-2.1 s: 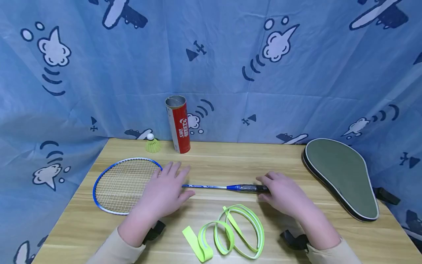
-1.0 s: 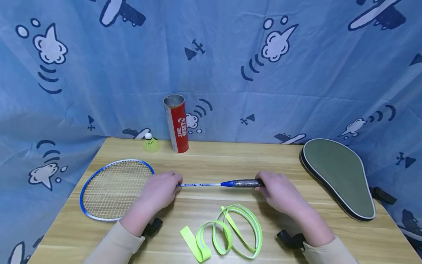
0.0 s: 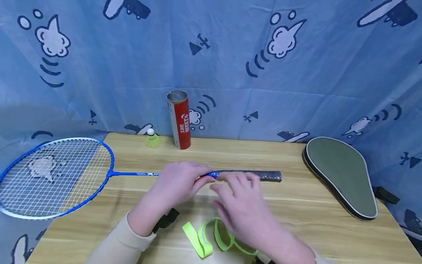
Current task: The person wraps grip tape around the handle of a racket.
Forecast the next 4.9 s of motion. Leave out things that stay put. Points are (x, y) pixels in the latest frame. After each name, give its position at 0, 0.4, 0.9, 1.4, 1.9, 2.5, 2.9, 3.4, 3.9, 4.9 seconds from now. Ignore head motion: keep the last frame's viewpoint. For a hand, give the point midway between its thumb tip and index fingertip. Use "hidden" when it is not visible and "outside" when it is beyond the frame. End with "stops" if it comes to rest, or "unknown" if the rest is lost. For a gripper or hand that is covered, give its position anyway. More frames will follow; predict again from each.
blue and white badminton racket: (148, 174) (143, 172) (141, 173) (141, 173) (150, 177) (152, 176) (152, 175) (140, 175) (144, 177) (151, 183)
neon green grip tape: (219, 236) (219, 236) (228, 220) (234, 213) (242, 206) (244, 206) (250, 204) (239, 198) (240, 198) (238, 202)
left hand: (222, 177) (216, 174) (215, 173) (215, 171) (230, 177) (229, 176) (227, 175) (214, 163) (218, 168) (229, 173)
right hand: (220, 195) (194, 235) (198, 230) (226, 192) (236, 176) (242, 170) (243, 170) (236, 174) (236, 176) (237, 171)

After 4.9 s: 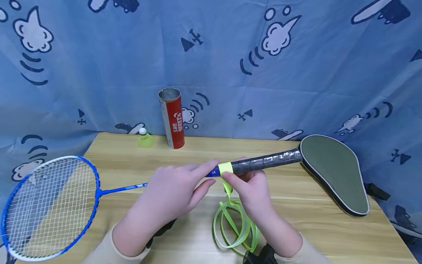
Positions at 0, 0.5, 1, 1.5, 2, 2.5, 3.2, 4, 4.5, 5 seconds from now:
blue and white badminton racket: (142, 186) (144, 189) (144, 188) (141, 192) (138, 196) (142, 193) (136, 198) (137, 189) (138, 187) (132, 186)
left hand: (223, 174) (226, 171) (224, 170) (213, 177) (210, 184) (211, 183) (207, 183) (222, 171) (220, 173) (215, 170)
right hand: (232, 171) (232, 169) (232, 169) (228, 173) (226, 176) (230, 174) (224, 180) (231, 177) (234, 177) (230, 175)

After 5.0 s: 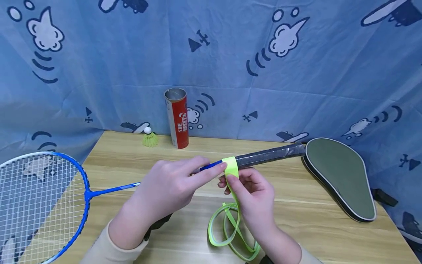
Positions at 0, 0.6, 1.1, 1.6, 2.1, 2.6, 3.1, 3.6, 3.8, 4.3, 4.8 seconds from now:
blue and white badminton racket: (138, 184) (140, 187) (139, 188) (137, 190) (143, 184) (139, 186) (138, 187) (139, 190) (139, 183) (164, 162) (168, 170)
neon green grip tape: (234, 206) (234, 206) (235, 206) (235, 206) (236, 206) (235, 206) (236, 206) (237, 205) (241, 204) (252, 198) (258, 195)
left hand: (221, 170) (221, 172) (221, 173) (219, 175) (221, 172) (217, 170) (220, 175) (223, 175) (215, 173) (182, 156) (180, 169)
right hand: (234, 176) (236, 178) (237, 178) (236, 179) (238, 175) (234, 179) (236, 182) (238, 181) (246, 177) (263, 168) (263, 176)

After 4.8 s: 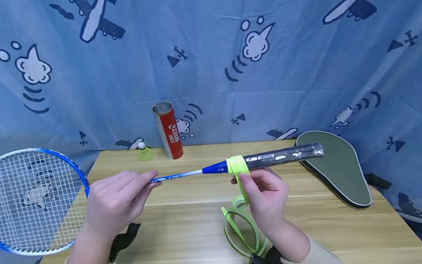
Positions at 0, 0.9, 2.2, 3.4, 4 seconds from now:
blue and white badminton racket: (153, 180) (147, 173) (145, 177) stops
neon green grip tape: (244, 195) (236, 187) (236, 182) (233, 176) (229, 170)
left hand: (165, 178) (155, 171) (155, 176) (152, 173) (154, 179)

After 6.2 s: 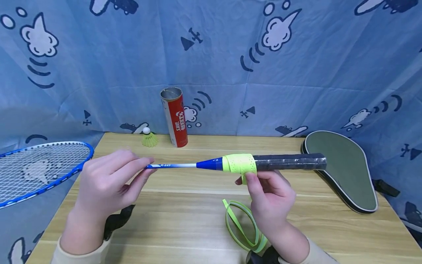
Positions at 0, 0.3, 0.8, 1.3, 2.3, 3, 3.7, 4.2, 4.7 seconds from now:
left hand: (160, 165) (160, 168) (161, 162) (158, 157) (154, 159) (156, 164) (158, 166) stops

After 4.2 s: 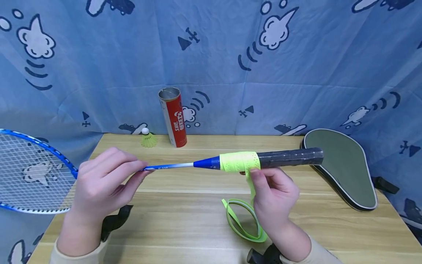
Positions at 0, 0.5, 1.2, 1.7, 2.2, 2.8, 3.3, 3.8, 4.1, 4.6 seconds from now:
left hand: (155, 171) (156, 171) (157, 170) (156, 169) (157, 161) (158, 165) (156, 167) (154, 167) (153, 162) (153, 161)

